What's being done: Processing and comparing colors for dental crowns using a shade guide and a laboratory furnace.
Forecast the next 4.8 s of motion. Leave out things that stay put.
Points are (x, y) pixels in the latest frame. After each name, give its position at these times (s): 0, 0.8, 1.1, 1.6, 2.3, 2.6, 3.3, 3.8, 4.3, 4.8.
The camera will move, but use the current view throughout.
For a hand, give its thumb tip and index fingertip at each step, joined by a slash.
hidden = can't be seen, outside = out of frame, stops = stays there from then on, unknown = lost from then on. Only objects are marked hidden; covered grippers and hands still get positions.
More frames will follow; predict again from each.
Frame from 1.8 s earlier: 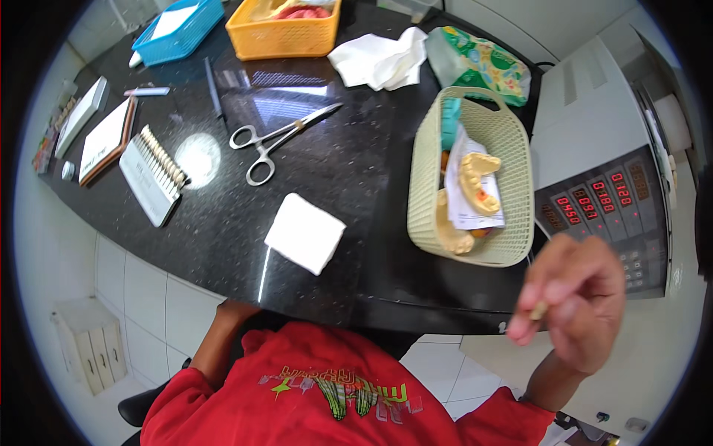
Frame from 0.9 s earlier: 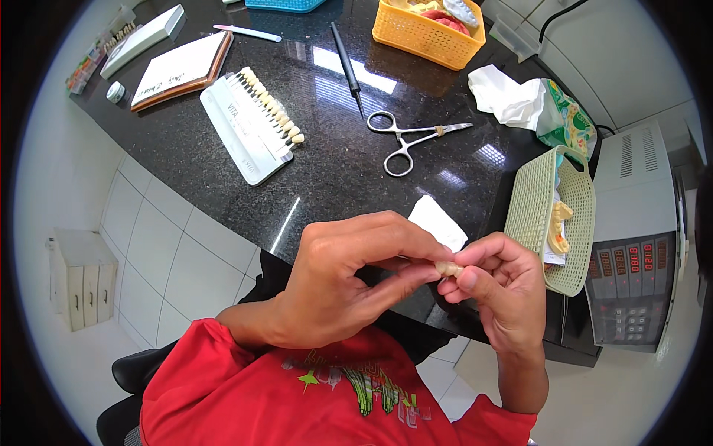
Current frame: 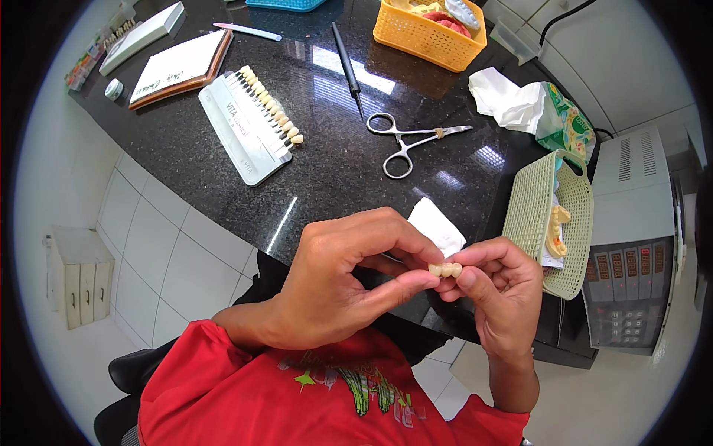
left hand: (428, 278)/(433, 254) (427, 280)/(432, 255) (427, 279)/(433, 256) (427, 282)/(433, 256) (429, 282)/(432, 253) (427, 281)/(434, 225) (426, 276)/(434, 224) (426, 280)/(436, 232) stops
right hand: (461, 271)/(456, 254) (461, 272)/(456, 258) (460, 275)/(459, 259) (459, 281)/(459, 259) (451, 284)/(463, 257) (449, 284)/(463, 251) (446, 283)/(469, 244) (446, 287)/(469, 249) (446, 288)/(467, 253) unknown

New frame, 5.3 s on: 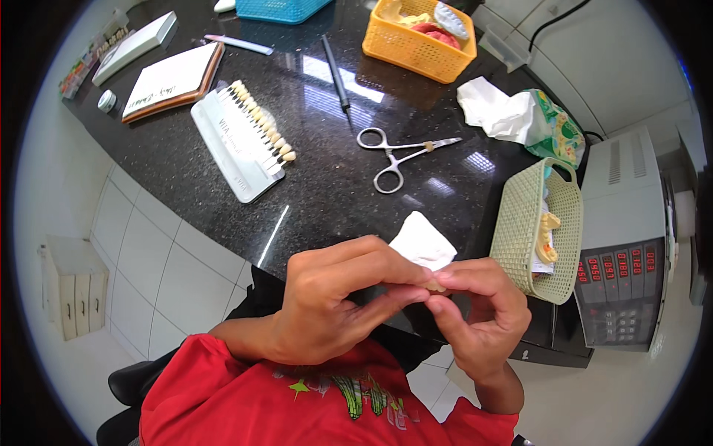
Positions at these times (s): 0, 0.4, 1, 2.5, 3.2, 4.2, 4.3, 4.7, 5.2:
small ceramic dental bridge: (433, 285) (421, 280) hidden hidden (206, 176) (523, 213) (523, 222) (527, 218) (518, 336)
single tooth shade tab: hidden hidden hidden (273, 106) hidden (543, 213) (543, 215) (536, 212) (577, 303)
left hand: (413, 291)/(417, 274) (412, 288)/(412, 271) (424, 288)/(423, 260) (246, 177)/(246, 154) (206, 176)/(215, 159) (520, 213)/(526, 210) (520, 219)/(526, 217) (523, 215)/(529, 215) (507, 343)/(515, 335)
right hand: (425, 297)/(441, 274) (424, 292)/(436, 270) (441, 279)/(441, 258) (280, 90)/(299, 90) (322, 195)/(328, 181) (555, 215)/(550, 207) (553, 217)/(548, 207) (544, 216)/(545, 203) (575, 304)/(581, 295)

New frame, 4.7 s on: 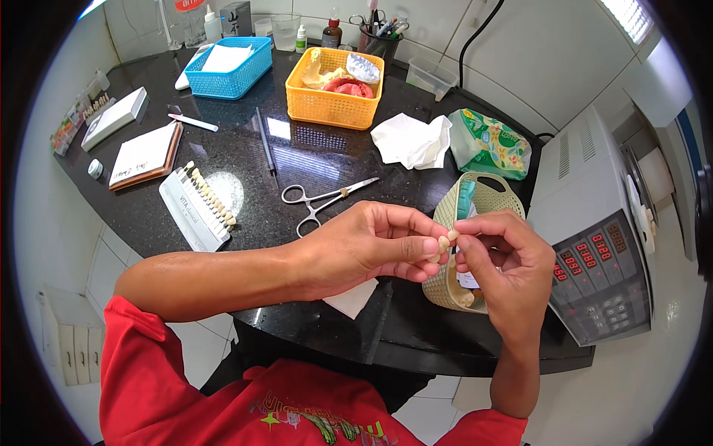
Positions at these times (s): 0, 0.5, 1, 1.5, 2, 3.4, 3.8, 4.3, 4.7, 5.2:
small ceramic dental bridge: (442, 244) (442, 359) (394, 385) (394, 383) (406, 399) (409, 397) (407, 395) (410, 392) (393, 411) (307, 259)
single tooth shade tab: (452, 236) (516, 318) (410, 396) (403, 389) (421, 397) (417, 408) (412, 404) (419, 402) (465, 390) (368, 236)
left hand: (433, 243)/(448, 240) (426, 367)/(441, 358) (390, 383)/(397, 380) (389, 381)/(397, 378) (403, 395)/(415, 395) (406, 395)/(411, 391) (403, 393)/(409, 390) (405, 391)/(410, 387) (385, 413)/(397, 408) (305, 264)/(314, 250)
right hand: (463, 238)/(461, 225) (515, 318)/(518, 308) (412, 398)/(415, 395) (403, 398)/(409, 392) (421, 405)/(427, 400) (423, 408)/(425, 401) (418, 404)/(427, 391) (424, 402)/(430, 391) (475, 377)/(467, 378) (392, 209)/(394, 208)

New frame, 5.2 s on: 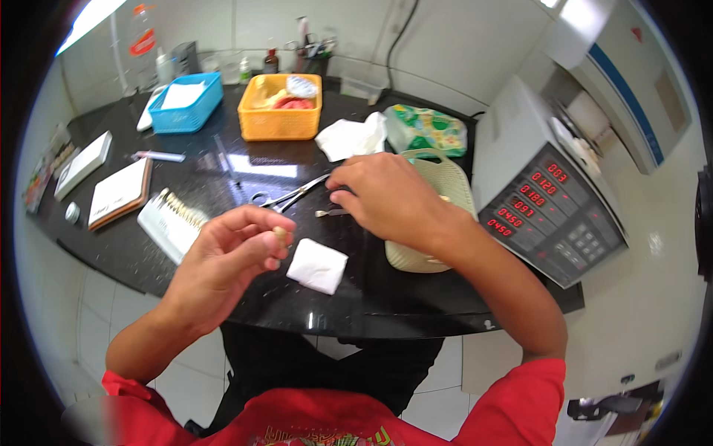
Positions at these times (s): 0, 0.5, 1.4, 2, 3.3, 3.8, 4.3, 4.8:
small ceramic dental bridge: (281, 233) (446, 185) (584, 151) hidden hidden hidden hidden hidden
folded dental order form: (428, 227) (428, 227) (428, 227) (428, 227) (445, 201) (438, 151) (408, 170) (416, 182)
left hand: (279, 236)/(286, 226) (377, 198)/(374, 178) (355, 182)/(360, 172) (364, 187)/(361, 174) (373, 199)/(379, 191) (391, 188)/(398, 171) (379, 182)/(386, 172) (375, 176)/(379, 175)
right hand: (346, 190)/(348, 189) (393, 213)/(394, 198) (594, 158)/(591, 155) (625, 147)/(620, 144) (452, 185)/(462, 186) (470, 169)/(476, 169) (454, 181)/(470, 180) (480, 153)/(485, 150)

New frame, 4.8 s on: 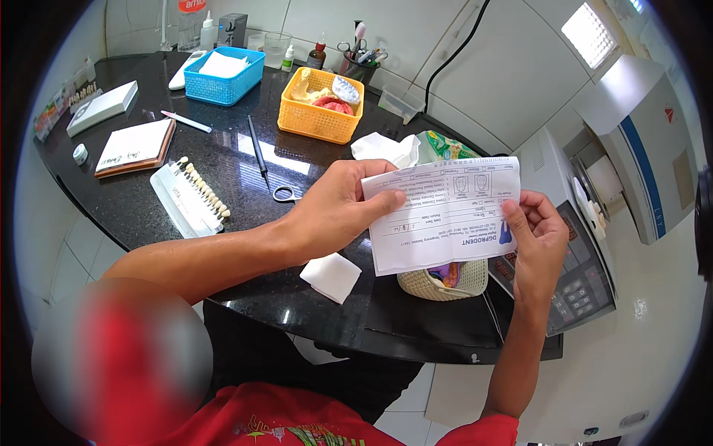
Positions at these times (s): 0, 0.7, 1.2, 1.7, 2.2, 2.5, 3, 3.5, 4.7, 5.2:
folded dental order form: (442, 214) (451, 200) (453, 195) (443, 190) (490, 186) (453, 237) (455, 273) (448, 263) stops
crumpled paper slip: hidden hidden hidden hidden hidden hidden hidden hidden (316, 99) (337, 72)
left hand: (408, 200)/(409, 199) (390, 210)/(402, 203) (399, 183)/(400, 154) (390, 154)/(388, 141) (414, 225)/(425, 196) (416, 262)/(425, 247) (402, 297)/(408, 278) (222, 46)/(228, 51) (258, 124)/(273, 97) (267, 134)/(287, 96)
right hand: (505, 199)/(509, 197) (510, 219)/(520, 218) (513, 213)/(517, 202) (513, 202)/(513, 188) (544, 190)/(544, 179) (481, 241)/(482, 232) (458, 251)/(461, 239) (370, 93)/(374, 88) (324, 83)/(329, 85) (347, 46)/(349, 52)

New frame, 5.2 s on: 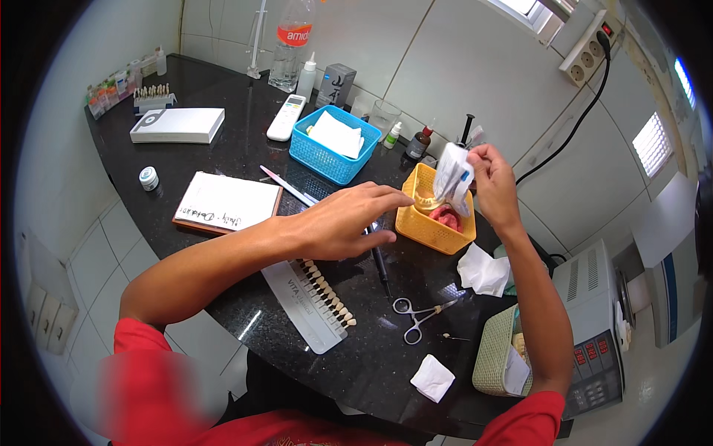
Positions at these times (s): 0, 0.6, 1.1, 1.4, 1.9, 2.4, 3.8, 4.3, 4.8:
crumpled paper slip: (452, 178) (433, 196) (442, 200) (456, 218) (459, 207) (468, 177) (454, 197) (448, 195) (438, 196)
left hand: (387, 237)/(411, 201) (431, 175)/(435, 178) (426, 187)/(424, 170) (437, 192)/(445, 190) (445, 216)/(439, 178) (411, 188)/(417, 168) (437, 220)/(443, 190) (398, 167)/(402, 151) (393, 162)/(396, 149)
right hand: (468, 155)/(466, 160) (455, 226)/(459, 221) (489, 223)/(494, 221) (499, 198)/(497, 202) (504, 187)/(502, 195) (537, 192)/(527, 197) (431, 220)/(439, 168) (454, 181)/(446, 184) (446, 195)/(441, 179)

